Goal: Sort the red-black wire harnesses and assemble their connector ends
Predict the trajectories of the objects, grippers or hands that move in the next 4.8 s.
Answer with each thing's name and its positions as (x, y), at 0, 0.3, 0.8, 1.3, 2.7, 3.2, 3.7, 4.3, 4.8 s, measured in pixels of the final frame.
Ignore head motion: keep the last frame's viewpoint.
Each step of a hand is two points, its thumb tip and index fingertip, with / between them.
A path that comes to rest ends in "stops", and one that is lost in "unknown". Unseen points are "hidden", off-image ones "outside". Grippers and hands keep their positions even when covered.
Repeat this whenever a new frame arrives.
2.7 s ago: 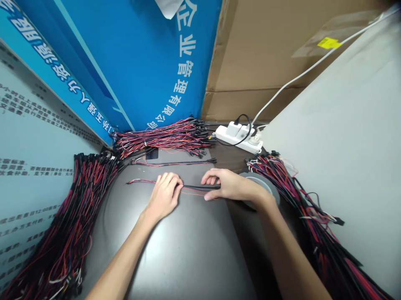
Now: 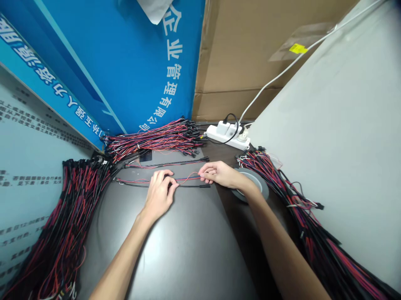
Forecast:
left hand: (176, 183)/(175, 186) (168, 179)/(169, 182) (173, 184)/(172, 187) (204, 171)/(203, 176) (203, 169)/(201, 174) (197, 170)/(199, 171) (193, 176)/(197, 177) (175, 182)/(176, 186) (166, 185)/(168, 187)
right hand: (197, 178)/(199, 176) (197, 179)/(200, 178) (200, 170)/(201, 170) (201, 176)/(201, 172) (202, 169)/(202, 167) (201, 169)/(202, 166) (201, 168)/(203, 164) (203, 168)/(207, 165) (203, 169)/(208, 164)

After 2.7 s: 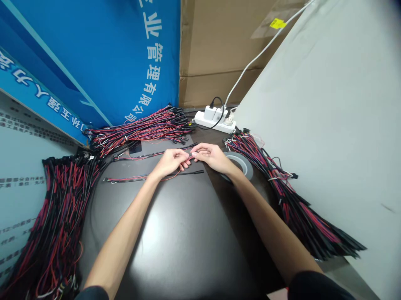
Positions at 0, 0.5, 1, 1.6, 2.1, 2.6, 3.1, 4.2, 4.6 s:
left hand: (192, 155)/(190, 160) (187, 157)/(189, 158) (182, 163)/(187, 164) (165, 171)/(168, 175) (157, 175)/(160, 176) (143, 179)/(148, 179) (128, 183)/(133, 186) (176, 169)/(177, 162) (190, 157)/(190, 158)

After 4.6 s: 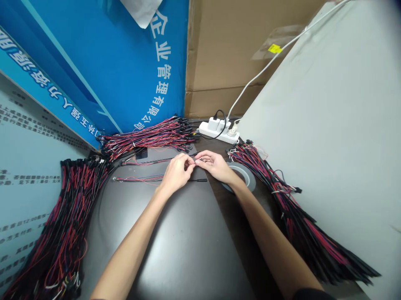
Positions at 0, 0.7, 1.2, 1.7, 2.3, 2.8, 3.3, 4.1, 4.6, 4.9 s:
left hand: (193, 165)/(194, 166) (187, 169)/(192, 168) (165, 189)/(176, 192) (130, 196)/(139, 193) (137, 181)/(145, 174) (196, 162)/(194, 167) (196, 167)/(193, 170) stops
right hand: (195, 162)/(195, 159) (197, 161)/(202, 156) (197, 162)/(203, 156) (198, 162)/(204, 156) (195, 162)/(198, 156) (196, 163)/(196, 158) (194, 164)/(194, 163) stops

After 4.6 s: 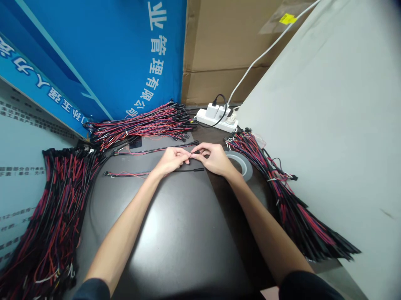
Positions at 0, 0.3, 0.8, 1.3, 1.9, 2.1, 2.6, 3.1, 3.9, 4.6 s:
right hand: (191, 156)/(191, 154) (191, 156)/(191, 156) (191, 156)/(189, 151) (187, 150)/(189, 148) (188, 150)/(191, 149) (189, 150)/(193, 144) (187, 153)/(189, 146) (187, 154)/(189, 150) (190, 155)/(188, 154) (190, 155)/(189, 154)

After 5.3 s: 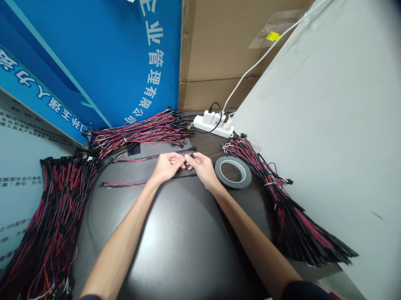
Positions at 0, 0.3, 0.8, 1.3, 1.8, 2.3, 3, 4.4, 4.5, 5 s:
right hand: (184, 156)/(186, 159) (185, 156)/(188, 159) (187, 155)/(188, 159) (184, 156)/(187, 160) (189, 154)/(185, 156) (189, 153)/(187, 156) (186, 157)/(186, 149) (183, 159)/(186, 151) (183, 158)/(185, 152) (189, 153)/(187, 157)

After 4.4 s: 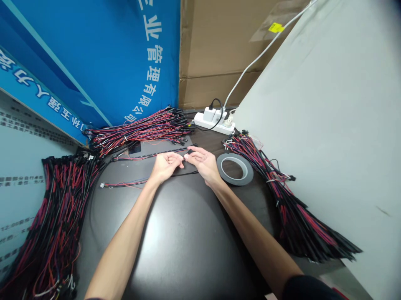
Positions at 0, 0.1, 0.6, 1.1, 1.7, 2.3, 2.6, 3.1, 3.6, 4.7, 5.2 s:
right hand: (183, 156)/(186, 148) (184, 156)/(185, 150) (189, 150)/(187, 155) (185, 155)/(185, 152) (184, 155)/(185, 154) (184, 154)/(188, 151) (183, 155)/(189, 146) (183, 155)/(192, 147) (186, 154)/(196, 149) (183, 158)/(184, 158) (182, 158)/(183, 158)

